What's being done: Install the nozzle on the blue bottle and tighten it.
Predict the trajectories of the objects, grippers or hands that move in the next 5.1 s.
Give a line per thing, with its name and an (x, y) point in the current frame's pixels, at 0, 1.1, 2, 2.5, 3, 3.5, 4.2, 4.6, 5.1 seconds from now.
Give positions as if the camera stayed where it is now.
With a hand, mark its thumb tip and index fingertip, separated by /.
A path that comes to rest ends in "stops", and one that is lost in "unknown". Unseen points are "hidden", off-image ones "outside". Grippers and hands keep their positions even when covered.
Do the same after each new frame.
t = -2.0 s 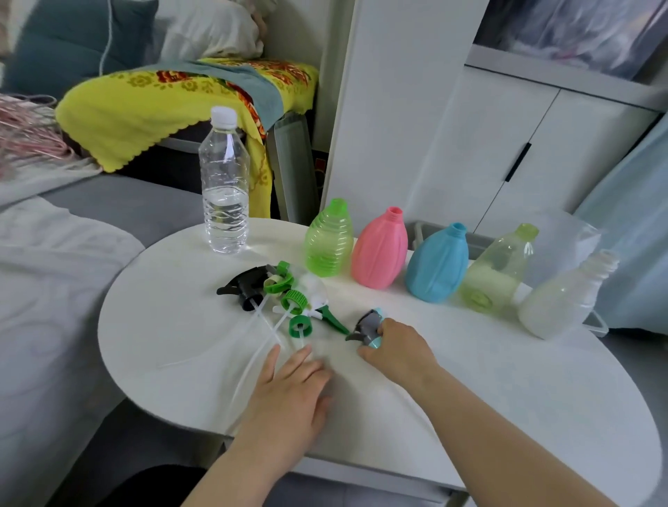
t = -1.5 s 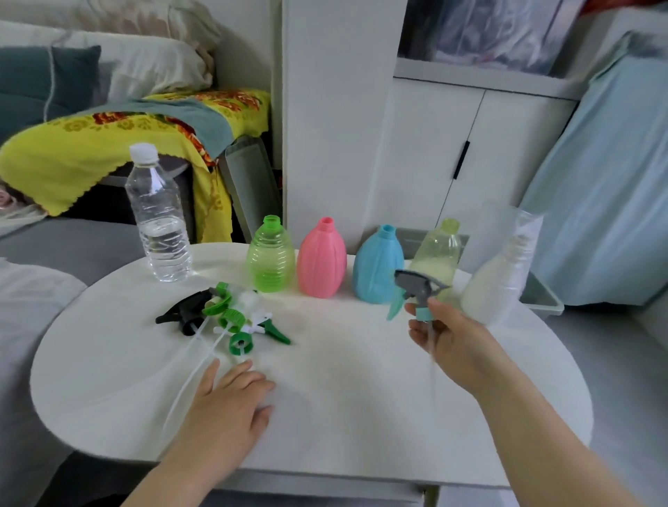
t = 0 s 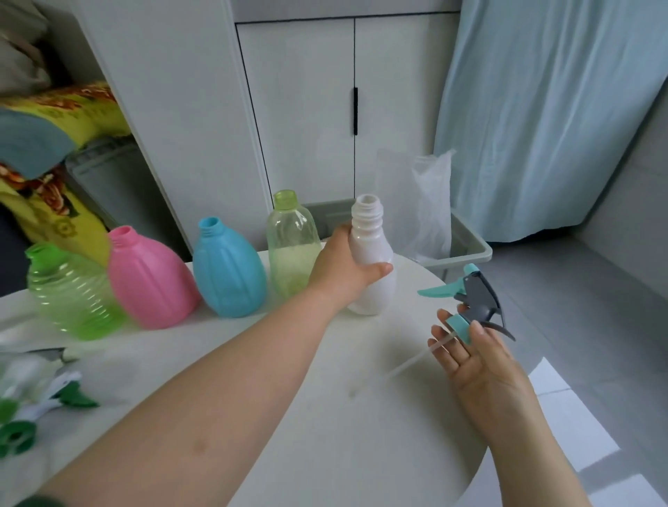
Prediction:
blue bottle: (229, 271) (234, 274) (181, 387) (182, 386) (189, 384) (178, 387) stops
gray and teal spray nozzle: (475, 301) (393, 286) (89, 169) (89, 292) (82, 313) (114, 311) (89, 314) (107, 301) (107, 301)
white bottle: (372, 261) (356, 263) stops
left hand: (391, 262)/(361, 226) (250, 273)/(206, 230) (187, 419)/(134, 355) (166, 425)/(144, 338) (184, 420)/(147, 339) (183, 424)/(131, 351) (177, 429)/(133, 348) (181, 423)/(130, 350) (182, 421)/(128, 352)
right hand: (464, 321)/(456, 313) (393, 321)/(377, 298) (122, 228)/(90, 207) (122, 340)/(91, 320) (97, 358)/(86, 340) (120, 345)/(90, 338) (118, 351)/(133, 325) (118, 354)/(133, 329) (123, 349)/(128, 326)

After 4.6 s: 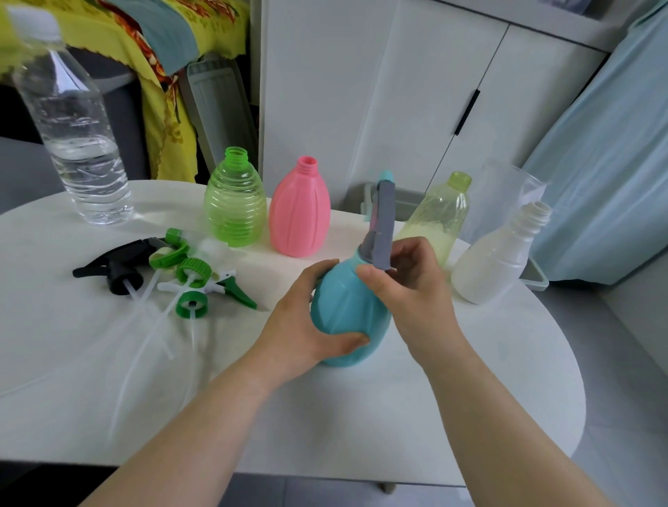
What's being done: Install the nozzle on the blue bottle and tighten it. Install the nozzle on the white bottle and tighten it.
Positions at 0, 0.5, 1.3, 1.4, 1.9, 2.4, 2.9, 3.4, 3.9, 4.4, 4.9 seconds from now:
blue bottle: (351, 312) (349, 311) (358, 319) (359, 318) (356, 316) (357, 315) (368, 227) (366, 229) (372, 223) stops
gray and teal spray nozzle: (381, 225) (383, 225) (389, 230) (390, 232) (390, 231) (404, 237) (413, 149) (395, 155) stops
left hand: (366, 341)/(345, 269) (366, 339)/(344, 271) (376, 361)/(355, 276) (378, 358)/(354, 277) (384, 359)/(353, 268) (384, 358)/(347, 268) (331, 342)/(323, 292) (332, 337)/(326, 296) (350, 334)/(346, 293) (112, 281)/(112, 261) (138, 301)/(111, 262)
right hand: (349, 269)/(379, 253) (354, 267)/(378, 250) (353, 277)/(345, 262) (351, 276)/(351, 261) (343, 271)/(345, 273) (346, 271)/(372, 258) (380, 170)/(391, 165) (364, 183)/(385, 169) (394, 181)/(388, 192) (217, 254)/(237, 283) (188, 264)/(232, 247)

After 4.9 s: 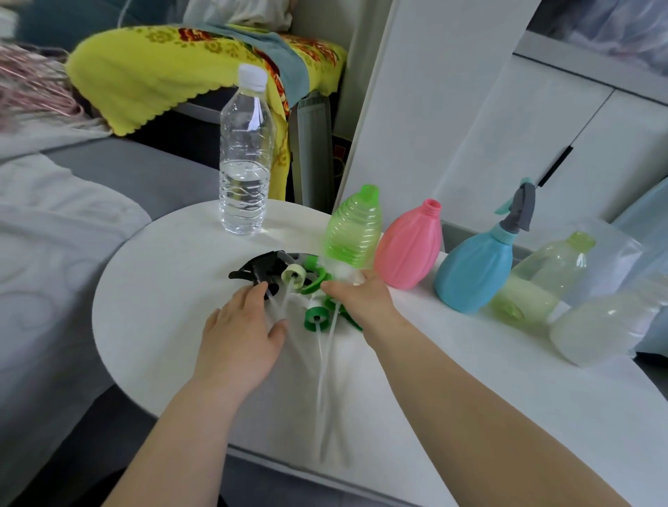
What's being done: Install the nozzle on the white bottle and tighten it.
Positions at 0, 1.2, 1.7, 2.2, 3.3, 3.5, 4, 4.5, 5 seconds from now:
white bottle: (602, 325) (602, 325) (602, 325) (612, 326) (567, 360) (539, 380) (532, 382) stops
clear and green spray nozzle: (342, 282) (479, 290) outside outside outside outside outside (656, 289) (627, 294)
left hand: (282, 310)/(261, 272) (363, 339)/(361, 306) (509, 365)/(517, 340) (652, 318)/(623, 271) (610, 333)/(626, 304) (588, 354)/(599, 325) (582, 384)/(579, 343) (576, 390)/(556, 351) (572, 390)/(554, 350)
right hand: (319, 283)/(348, 272) (465, 300)/(458, 290) outside/(660, 344) outside outside outside outside (605, 320)/(613, 293) (583, 328)/(587, 301)

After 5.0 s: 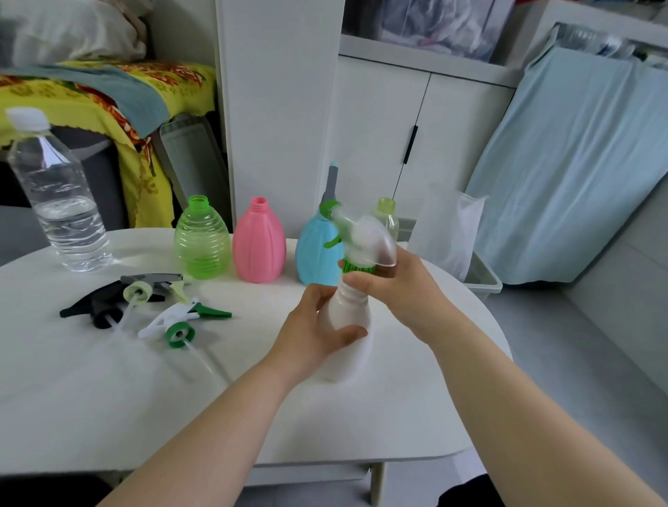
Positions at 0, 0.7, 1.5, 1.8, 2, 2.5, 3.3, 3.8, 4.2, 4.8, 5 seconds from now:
white bottle: (344, 330) (345, 329) (346, 329) (345, 329) (346, 326) (347, 320) (346, 317) (346, 317) (344, 316) (344, 316) (345, 321)
left hand: (364, 327)/(341, 299) (363, 326)/(341, 298) (363, 327)/(342, 297) (363, 326)/(341, 297) (363, 323)/(336, 293) (365, 338)/(330, 290) (362, 339)/(328, 293) (362, 340)/(328, 292) (360, 339)/(328, 291) (364, 347)/(339, 291) (352, 358)/(333, 300)
right hand: (340, 275)/(342, 252) (351, 273)/(366, 256) (350, 264)/(359, 250) (347, 274)/(350, 252) (343, 278)/(360, 255) (339, 266)/(352, 249) (348, 264)/(351, 254) (351, 264)/(360, 254) (337, 259)/(344, 255) (337, 265)/(346, 249) (331, 279)/(328, 264)

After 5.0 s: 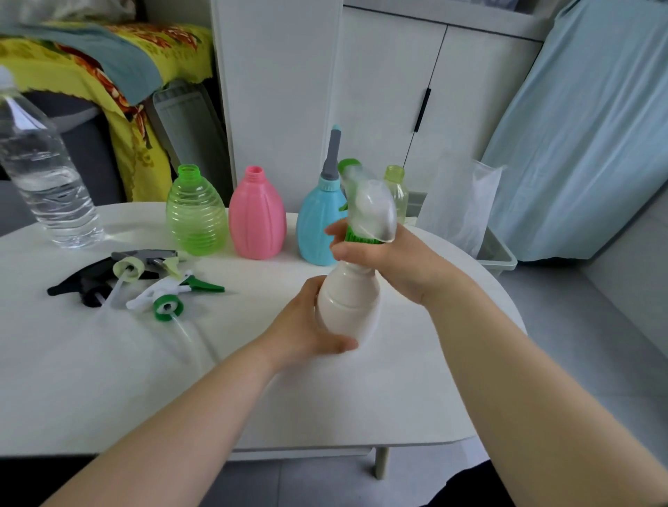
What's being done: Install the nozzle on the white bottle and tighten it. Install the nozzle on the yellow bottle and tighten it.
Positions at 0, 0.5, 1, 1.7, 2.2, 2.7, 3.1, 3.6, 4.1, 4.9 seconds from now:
white bottle: (349, 300) (354, 298) (356, 297) (450, 245) stops
clear and green spray nozzle: (368, 206) (376, 202) (380, 202) (501, 165) (482, 166) stops
gray and pale yellow spray nozzle: (140, 261) (140, 261) (140, 261) (140, 261) (140, 261) (140, 261) (140, 261) (140, 261) (142, 260) (224, 216)
left hand: (356, 339)/(336, 277) (372, 334)/(342, 274) (371, 334)/(346, 275) (354, 337)/(342, 299) (354, 335)/(344, 297) (352, 333)/(343, 296) (288, 343)/(300, 324) (47, 324)/(59, 302) (105, 339)/(126, 309) (115, 337)/(129, 316)
right hand: (331, 254)/(328, 237) (334, 230)/(335, 230) (341, 229)/(345, 227) (458, 195)/(474, 193) (439, 209)/(461, 194) (458, 215)/(489, 199) (393, 239)/(391, 230) (159, 276)/(165, 268) (111, 269)/(142, 279) (209, 232)/(204, 236)

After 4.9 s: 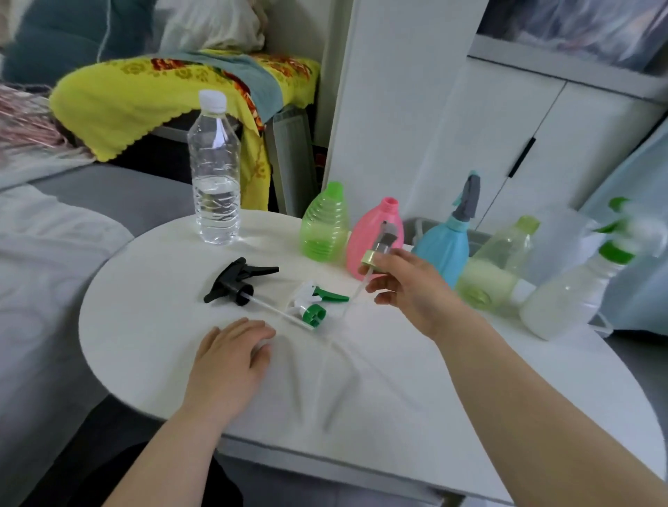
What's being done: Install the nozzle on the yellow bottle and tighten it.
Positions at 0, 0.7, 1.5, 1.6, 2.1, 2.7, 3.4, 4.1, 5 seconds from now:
translucent yellow bottle: (496, 267) (496, 267) (496, 267) (505, 268) (533, 296) (488, 337) (482, 339) (481, 337) (475, 342)
gray and pale yellow spray nozzle: (380, 245) (605, 363) (652, 382) (651, 383) outside outside outside (604, 227) (545, 257)
left hand: (263, 335)/(272, 317) (449, 328)/(459, 326) (538, 235)/(510, 207) (545, 238)/(521, 219) (574, 261)/(571, 251) (548, 351)/(527, 295) (519, 356)/(499, 302) (521, 357)/(497, 301) (514, 363)/(494, 299)
right hand: (368, 257)/(365, 260) (585, 356)/(586, 353) (623, 371)/(629, 365) (625, 372)/(629, 365) (650, 380)/(654, 371) outside outside (563, 264)/(585, 239) (513, 290)/(533, 274)

